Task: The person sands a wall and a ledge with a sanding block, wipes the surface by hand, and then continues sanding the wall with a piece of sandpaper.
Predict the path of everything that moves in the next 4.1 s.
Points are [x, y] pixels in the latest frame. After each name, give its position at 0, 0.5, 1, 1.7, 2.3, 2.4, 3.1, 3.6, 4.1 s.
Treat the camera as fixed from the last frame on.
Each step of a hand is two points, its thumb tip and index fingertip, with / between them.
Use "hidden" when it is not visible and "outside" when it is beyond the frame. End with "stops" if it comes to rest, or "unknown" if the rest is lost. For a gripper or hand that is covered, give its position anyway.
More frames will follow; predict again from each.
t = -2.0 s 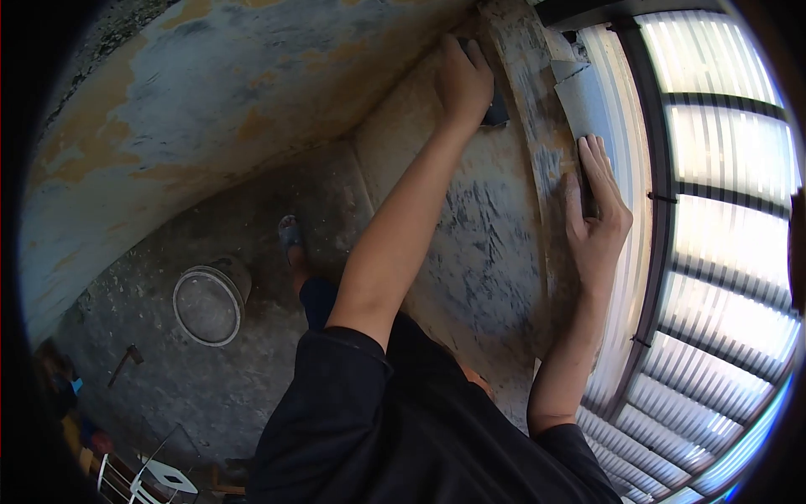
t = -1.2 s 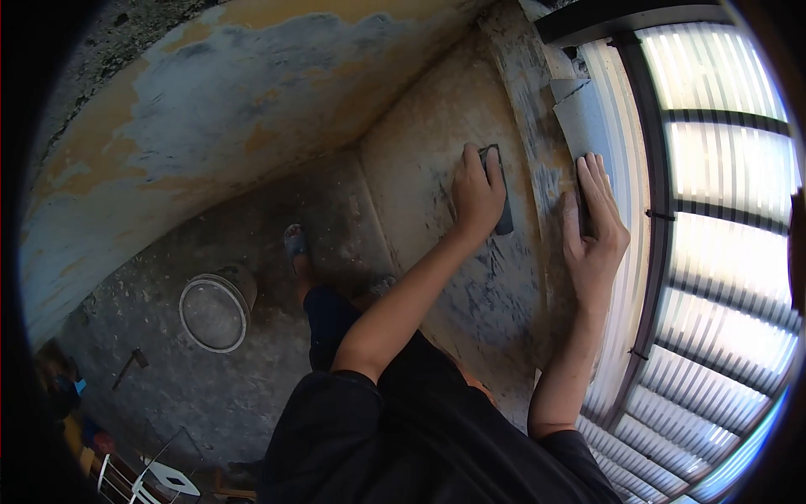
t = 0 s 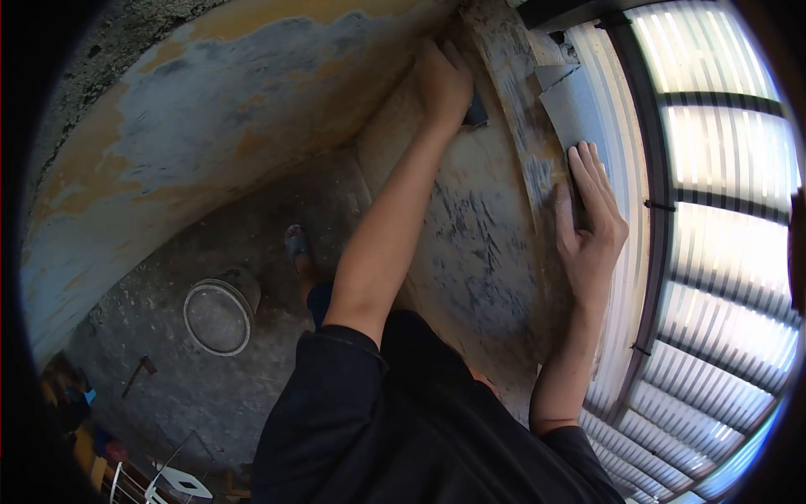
dark folded sandpaper: [467, 88] [475, 101] [477, 99] [499, 164] [521, 227] [518, 205] [500, 137] [482, 121] [467, 111]
left hand: [454, 41]/[440, 49] [466, 62]/[455, 68] [465, 52]/[455, 63] [495, 124]/[481, 128] [516, 190]/[504, 190] [511, 165]/[499, 166] [489, 90]/[476, 99] [474, 81]/[462, 91] [460, 75]/[450, 84]

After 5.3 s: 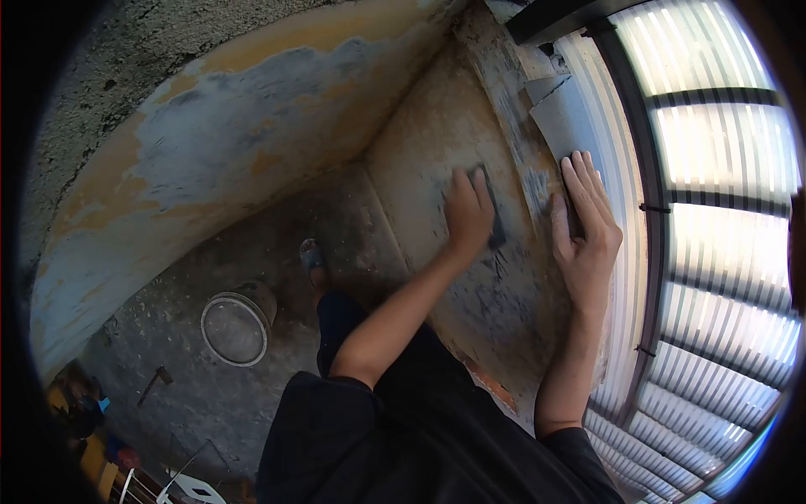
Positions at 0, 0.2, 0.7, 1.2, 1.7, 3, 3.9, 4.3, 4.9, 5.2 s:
dark folded sandpaper: [486, 207] [485, 187] [485, 182] [488, 194] [492, 198] [476, 152] [469, 115] [492, 172] [465, 101] [512, 230]
left hand: [481, 173]/[472, 179] [479, 152]/[468, 156] [479, 147]/[468, 152] [484, 158]/[472, 162] [488, 165]/[477, 169] [468, 114]/[457, 120] [462, 80]/[450, 88] [489, 134]/[477, 140] [466, 66]/[454, 75] [508, 179]/[497, 182]

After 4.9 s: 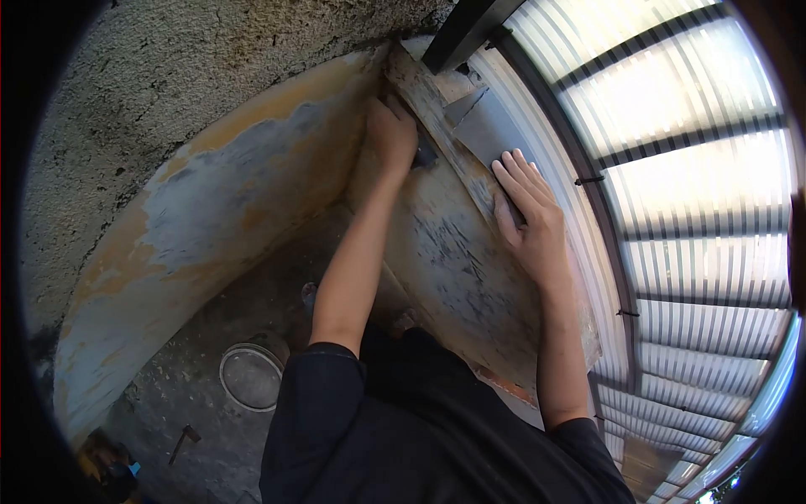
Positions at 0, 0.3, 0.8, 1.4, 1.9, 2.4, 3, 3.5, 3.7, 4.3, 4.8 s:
dark folded sandpaper: [408, 132] [471, 234] [468, 212] [460, 207] [456, 208] [436, 195] [401, 170] [386, 164] [419, 199] [401, 171] [395, 163]
left hand: [401, 102]/[394, 113] [457, 191]/[450, 196] [453, 179]/[445, 183] [443, 167]/[433, 171] [444, 174]/[435, 175] [426, 166]/[417, 166] [385, 143]/[380, 146] [375, 139]/[369, 143] [405, 172]/[400, 174] [388, 145]/[383, 148] [384, 137]/[380, 142]
right hand: [505, 194]/[498, 162] [504, 195]/[498, 162] [504, 193]/[497, 163] [503, 193]/[496, 163] [501, 193]/[496, 162] [503, 193]/[495, 162] [504, 189]/[496, 160] [503, 189]/[494, 160] [504, 190]/[497, 157] [507, 196]/[514, 156] [527, 200]/[550, 164]

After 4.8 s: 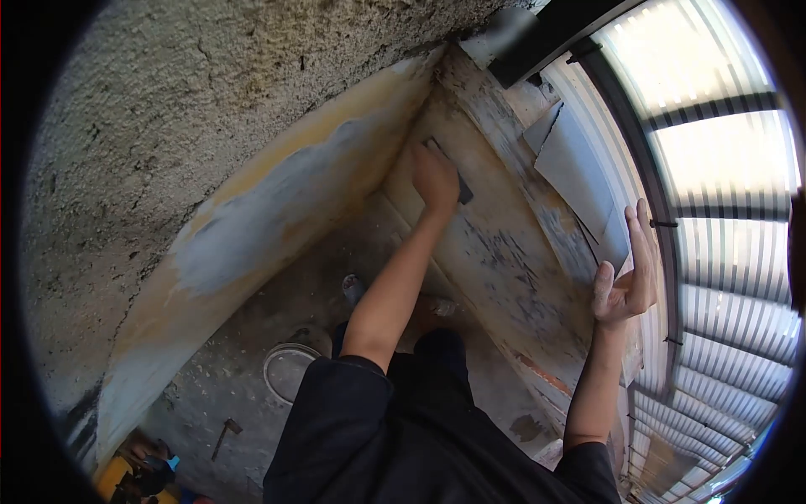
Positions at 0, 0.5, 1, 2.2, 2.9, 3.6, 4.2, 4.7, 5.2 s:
dark folded sandpaper: [447, 171] [456, 177] [450, 175] [396, 258] [404, 244] [417, 256] [504, 209] [490, 202] [479, 191]
left hand: [434, 143]/[428, 148] [441, 145]/[433, 146] [436, 150]/[430, 154] [391, 214]/[409, 205] [400, 230]/[395, 200] [415, 241]/[417, 215] [363, 256]/[359, 243] [355, 267]/[353, 256] [379, 258]/[380, 247]
right hand: [608, 254]/[634, 215] [610, 249]/[637, 214] [610, 246]/[633, 212] [407, 293]/[420, 258] [446, 272]/[425, 242] [439, 250]/[406, 232] [493, 231]/[491, 195] [480, 223]/[480, 189] [472, 213]/[471, 178]

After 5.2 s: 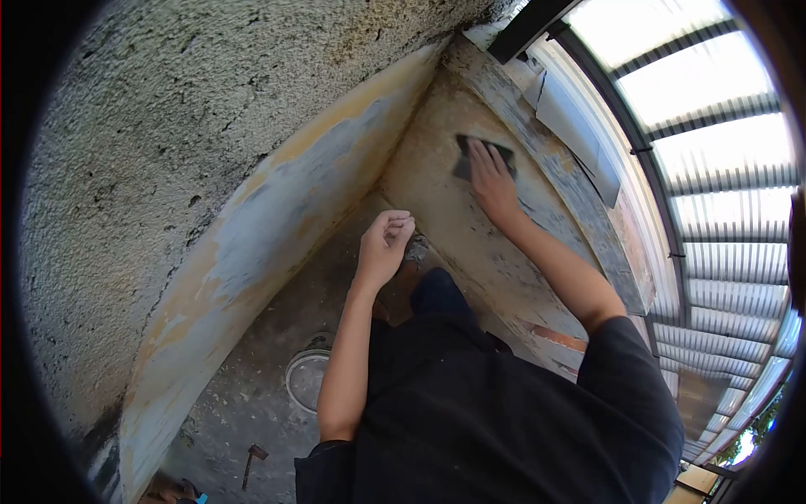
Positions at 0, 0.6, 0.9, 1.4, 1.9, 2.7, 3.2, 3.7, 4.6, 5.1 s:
dark folded sandpaper: [484, 159] [468, 129] [523, 191] [528, 195] [531, 200] [521, 183] [475, 158] [465, 167] [441, 164] [450, 175]
left hand: [408, 225]/[406, 217] [407, 237]/[405, 226] [401, 246]/[399, 236] [403, 249]/[401, 238] [398, 255]/[397, 246] [397, 254]/[396, 244] [417, 242]/[415, 230] [401, 242]/[399, 231] [409, 248]/[405, 236] [410, 248]/[407, 238]
right hand: [480, 179]/[475, 149] [468, 152]/[466, 120] [521, 208]/[525, 180] [522, 211]/[528, 183] [523, 214]/[531, 185] [512, 198]/[520, 167] [473, 173]/[469, 143] [465, 182]/[460, 156] [441, 177]/[436, 152] [452, 190]/[446, 165]

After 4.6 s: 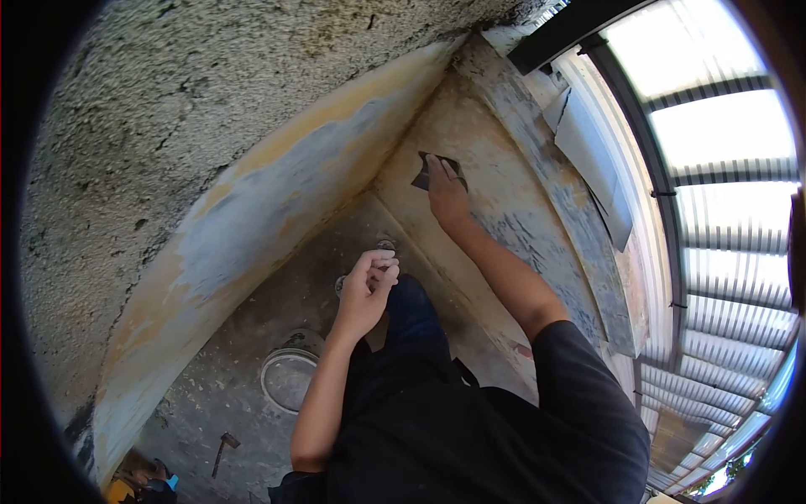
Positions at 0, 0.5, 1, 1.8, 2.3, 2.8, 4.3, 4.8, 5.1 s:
dark folded sandpaper: [440, 174] [448, 187] [447, 175] [499, 229] [496, 222] [493, 211] [474, 190] [463, 172] [510, 216]
left hand: [393, 268]/[390, 254] [395, 269]/[392, 256] [398, 275]/[396, 262] [386, 271]/[383, 258] [391, 268]/[389, 255] [394, 262]/[391, 250] [391, 260]/[389, 248] [405, 257]/[402, 246] [404, 258]/[402, 247]
right hand: [438, 188]/[436, 161] [449, 204]/[445, 176] [445, 194]/[444, 166] [494, 247]/[495, 216] [490, 239]/[493, 210] [486, 228]/[489, 197] [465, 203]/[466, 172] [456, 185]/[457, 156] [500, 233]/[504, 202]

